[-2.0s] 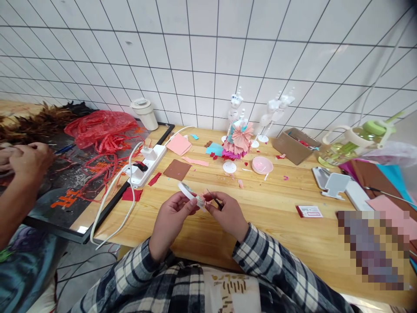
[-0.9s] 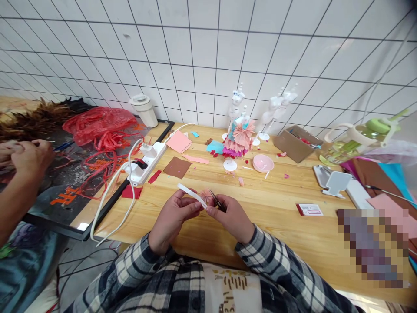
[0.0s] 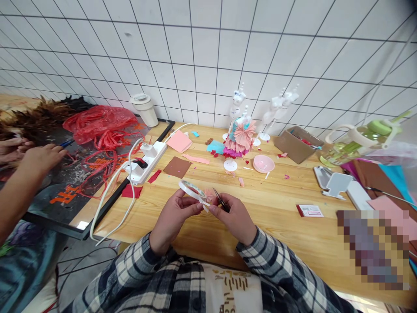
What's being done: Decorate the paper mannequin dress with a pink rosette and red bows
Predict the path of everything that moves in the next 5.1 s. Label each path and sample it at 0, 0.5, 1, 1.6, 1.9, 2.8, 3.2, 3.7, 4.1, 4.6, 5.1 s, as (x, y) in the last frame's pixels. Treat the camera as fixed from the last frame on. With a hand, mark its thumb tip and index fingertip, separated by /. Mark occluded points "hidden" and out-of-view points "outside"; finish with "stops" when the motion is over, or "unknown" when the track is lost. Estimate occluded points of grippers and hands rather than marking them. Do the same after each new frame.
small dark thread snips: (222, 201) (213, 208) (211, 207) (209, 207) (211, 207) (231, 201) (221, 201) (220, 202) (220, 208) (217, 200) (212, 217)
left hand: (205, 206)/(199, 193) (202, 201)/(193, 189) (205, 203)/(197, 191) (204, 204)/(194, 192) (208, 207)/(199, 195) (208, 209)/(200, 196) (207, 205)/(205, 200) (206, 202)/(202, 197) (210, 209)/(203, 198) (205, 203)/(197, 192) (203, 202)/(194, 191)
right hand: (209, 208)/(213, 210) (217, 206)/(213, 219) (212, 208)/(208, 215) (210, 210)/(207, 210) (209, 209)/(206, 212) (220, 205)/(220, 203) (211, 207)/(210, 207) (209, 205)/(210, 208) (210, 208)/(210, 207) (216, 206)/(214, 208) (215, 216)/(216, 226)

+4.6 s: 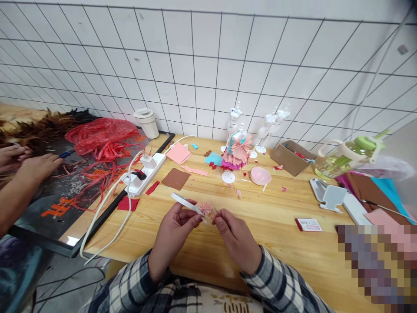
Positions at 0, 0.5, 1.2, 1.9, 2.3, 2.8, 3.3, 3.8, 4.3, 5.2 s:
white tape roll: (186, 203) (184, 203) (188, 205) (191, 207) (192, 207) (192, 206) (197, 209) (193, 202) (191, 200) (189, 201)
small pink paper rosette: (205, 209) (204, 209) (205, 210) (206, 210) (206, 210) (206, 210) (211, 216) (210, 210) (208, 209) (205, 205)
small dark thread snips: (216, 214) (210, 231) (211, 225) (211, 221) (214, 222) (235, 213) (223, 217) (220, 215) (218, 216) (211, 222)
left hand: (204, 217)/(196, 205) (202, 215)/(193, 204) (205, 220)/(198, 207) (209, 222)/(202, 208) (209, 222)/(202, 209) (210, 223)/(203, 210) (212, 228)/(210, 208) (206, 220)/(207, 208) (205, 214)/(203, 208) (205, 214)/(196, 203)
right hand: (214, 220)/(213, 222) (214, 230)/(214, 242) (213, 226)/(211, 231) (211, 224)/(209, 226) (211, 222)/(213, 229) (224, 217)/(227, 212) (209, 224)/(208, 220) (208, 224)/(213, 220) (206, 221)/(207, 217) (214, 221)/(214, 234)

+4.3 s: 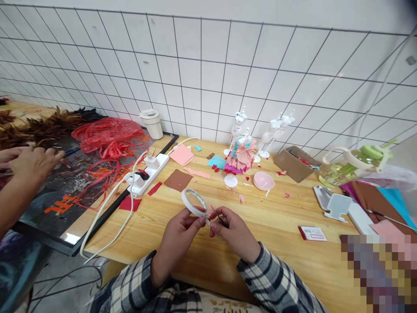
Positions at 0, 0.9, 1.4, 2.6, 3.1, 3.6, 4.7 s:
small pink paper rosette: (211, 213) (208, 209) (209, 210) (212, 214) (214, 220) (214, 221) (209, 216)
small dark thread snips: (222, 220) (214, 226) (214, 222) (227, 218) (225, 224) (223, 226) (213, 230)
left hand: (208, 218)/(206, 211) (208, 218)/(200, 205) (211, 222)/(203, 209) (215, 231)/(210, 209) (212, 226)/(210, 210) (212, 228)/(207, 206) (210, 224)/(198, 196)
right hand: (209, 224)/(210, 221) (217, 225)/(216, 238) (213, 224)/(211, 234) (213, 224)/(215, 227) (214, 226)/(215, 230) (214, 228)/(214, 231) (216, 232)/(215, 246)

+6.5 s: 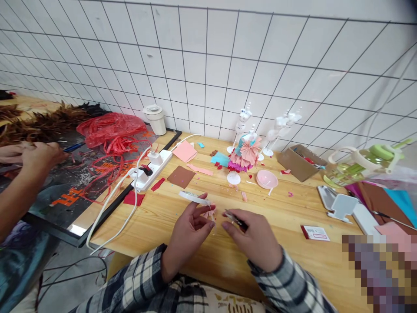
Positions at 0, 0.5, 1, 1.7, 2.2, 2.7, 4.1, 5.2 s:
small dark thread snips: (237, 220) (230, 218) (226, 221) (223, 214) (217, 223) (216, 221) (223, 216) (217, 221)
left hand: (217, 221)/(206, 196) (217, 226)/(209, 201) (217, 223)/(205, 195) (211, 218)/(196, 192) (210, 219)/(196, 195) (216, 224)/(200, 197) (213, 221)/(199, 195) (219, 225)/(206, 201)
right hand: (227, 223)/(224, 219) (219, 220)/(216, 223) (215, 224)/(214, 228) (221, 221)/(218, 221) (218, 229)/(218, 239) (216, 225)/(213, 233) (225, 223)/(226, 228) (219, 222)/(216, 233)

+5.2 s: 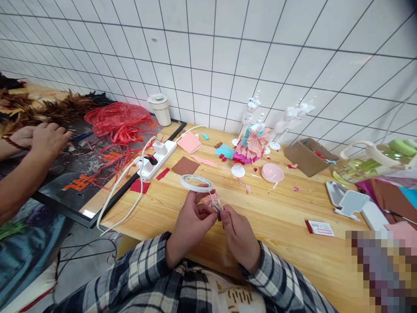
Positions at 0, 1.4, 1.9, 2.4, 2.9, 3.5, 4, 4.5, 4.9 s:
white tape roll: (196, 183) (191, 183) (201, 188) (202, 189) (197, 186) (195, 185) (198, 186) (199, 186) (203, 194)
small dark thread snips: (220, 210) (244, 220) (233, 212) (232, 213) (238, 210) (220, 214) (220, 214) (219, 211) (250, 219)
right hand: (222, 211)/(218, 221) (233, 215)/(237, 224) (222, 215)/(220, 217) (222, 217)/(224, 221) (225, 211)/(223, 204) (222, 217)/(221, 226) (220, 216)/(222, 225) (219, 214)/(223, 227) (235, 220)/(239, 223)

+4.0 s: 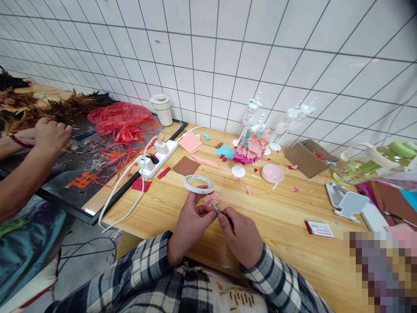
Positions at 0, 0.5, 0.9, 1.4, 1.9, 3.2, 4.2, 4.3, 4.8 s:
white tape roll: (199, 184) (200, 184) (204, 192) (196, 198) (198, 200) (192, 194) (194, 196) stops
small pink paper rosette: (212, 200) (212, 202) (213, 204) (217, 204) (219, 207) (214, 196) (215, 198) stops
small dark thread snips: (220, 213) (219, 210) (250, 217) (251, 210) (236, 206) (225, 214) (222, 212) stops
right hand: (220, 215)/(222, 224) (219, 213)/(222, 226) (235, 219)/(238, 222) (238, 208)/(232, 206) (224, 208)/(225, 214) (228, 212)/(224, 225) (224, 212)/(221, 219) (223, 212)/(223, 218) (221, 212)/(225, 219)

